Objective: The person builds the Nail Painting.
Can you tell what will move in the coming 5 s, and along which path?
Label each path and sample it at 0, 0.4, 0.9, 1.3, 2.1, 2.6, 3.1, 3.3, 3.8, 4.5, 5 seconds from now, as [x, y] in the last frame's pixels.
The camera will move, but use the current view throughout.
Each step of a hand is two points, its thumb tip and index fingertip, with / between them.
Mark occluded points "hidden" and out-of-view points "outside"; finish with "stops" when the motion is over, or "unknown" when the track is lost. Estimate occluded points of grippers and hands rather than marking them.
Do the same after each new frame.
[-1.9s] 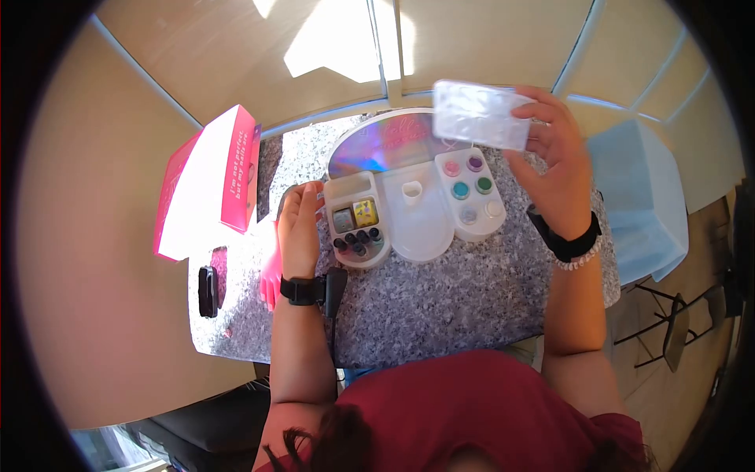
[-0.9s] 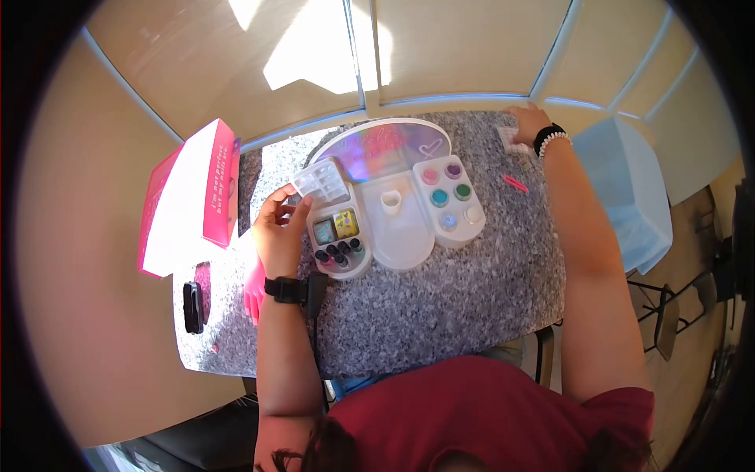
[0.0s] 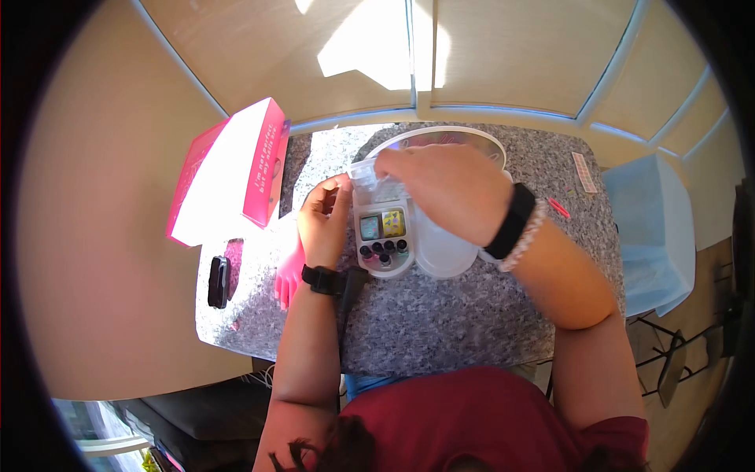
pale nail sticker sheet: [385, 185] [358, 186] [378, 190] [378, 190] [381, 196] [375, 196] [370, 195] [377, 193] [381, 190] stops
colorful nail sticker sheet: [584, 172] [584, 172] [584, 172] [580, 163] [527, 171] [356, 205] [413, 175] [446, 141] [378, 180] [370, 191] [371, 193]
left hand: [348, 185]/[348, 177] [357, 188]/[346, 173] [353, 191]/[339, 173] [351, 192]/[334, 172] [355, 199]/[345, 190] [358, 205]/[353, 180] [353, 202]/[347, 185] [355, 200]/[349, 187] [361, 196]/[359, 183] [354, 192]/[350, 187] [346, 187]/[341, 182]
right hand: [408, 179]/[396, 168] [367, 187]/[370, 180] [500, 147]/[503, 130] [574, 170]/[589, 168] [537, 195]/[535, 160] [379, 212]/[374, 193] [433, 175]/[432, 155] [456, 152]/[448, 131] [398, 180]/[403, 175] [381, 194]/[387, 184] [575, 173]/[578, 169]

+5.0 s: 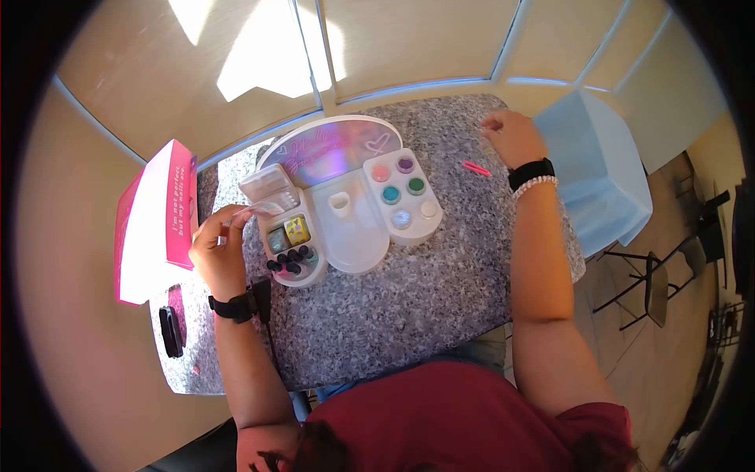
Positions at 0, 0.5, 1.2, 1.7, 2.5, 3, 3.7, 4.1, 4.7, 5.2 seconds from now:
small pink nail tools: [475, 169] [475, 169] [475, 169] [475, 169] [464, 152] [315, 266] [300, 278] hidden hidden hidden
pink practice hand: [207, 317] [207, 317] [207, 317] [207, 317] [207, 317] [207, 317] [226, 303] [259, 274] [339, 204] [342, 206]
left hand: [243, 210]/[237, 206] [255, 212]/[245, 208] [252, 210]/[243, 210] [254, 211]/[245, 211] [229, 285]/[210, 276] [234, 316]/[209, 305] [240, 325]/[215, 306] [273, 322]/[239, 299] [367, 281]/[338, 249] [362, 281]/[338, 253]
right hand: [482, 128]/[486, 123] [489, 144]/[495, 142] [291, 198]/[291, 200] [304, 201]/[309, 195] [474, 159]/[475, 152] [343, 269]/[332, 266] [315, 292]/[311, 280] [318, 287]/[310, 242] [337, 184]/[345, 192] [332, 179]/[334, 183]

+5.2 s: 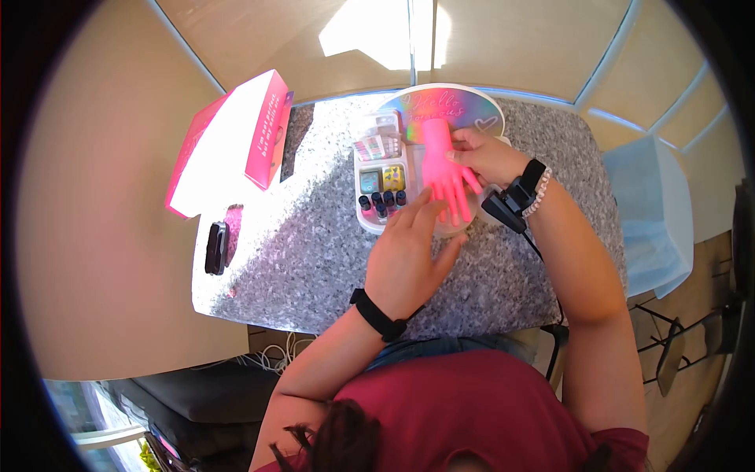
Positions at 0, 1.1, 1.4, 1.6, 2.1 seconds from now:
left hand: [454, 236]/[442, 202] [215, 215]/[216, 215] [222, 221]/[229, 222] [219, 221]/[232, 232] [223, 220]/[233, 238]
right hand: [444, 139]/[440, 146] [598, 170]/[592, 165] stops

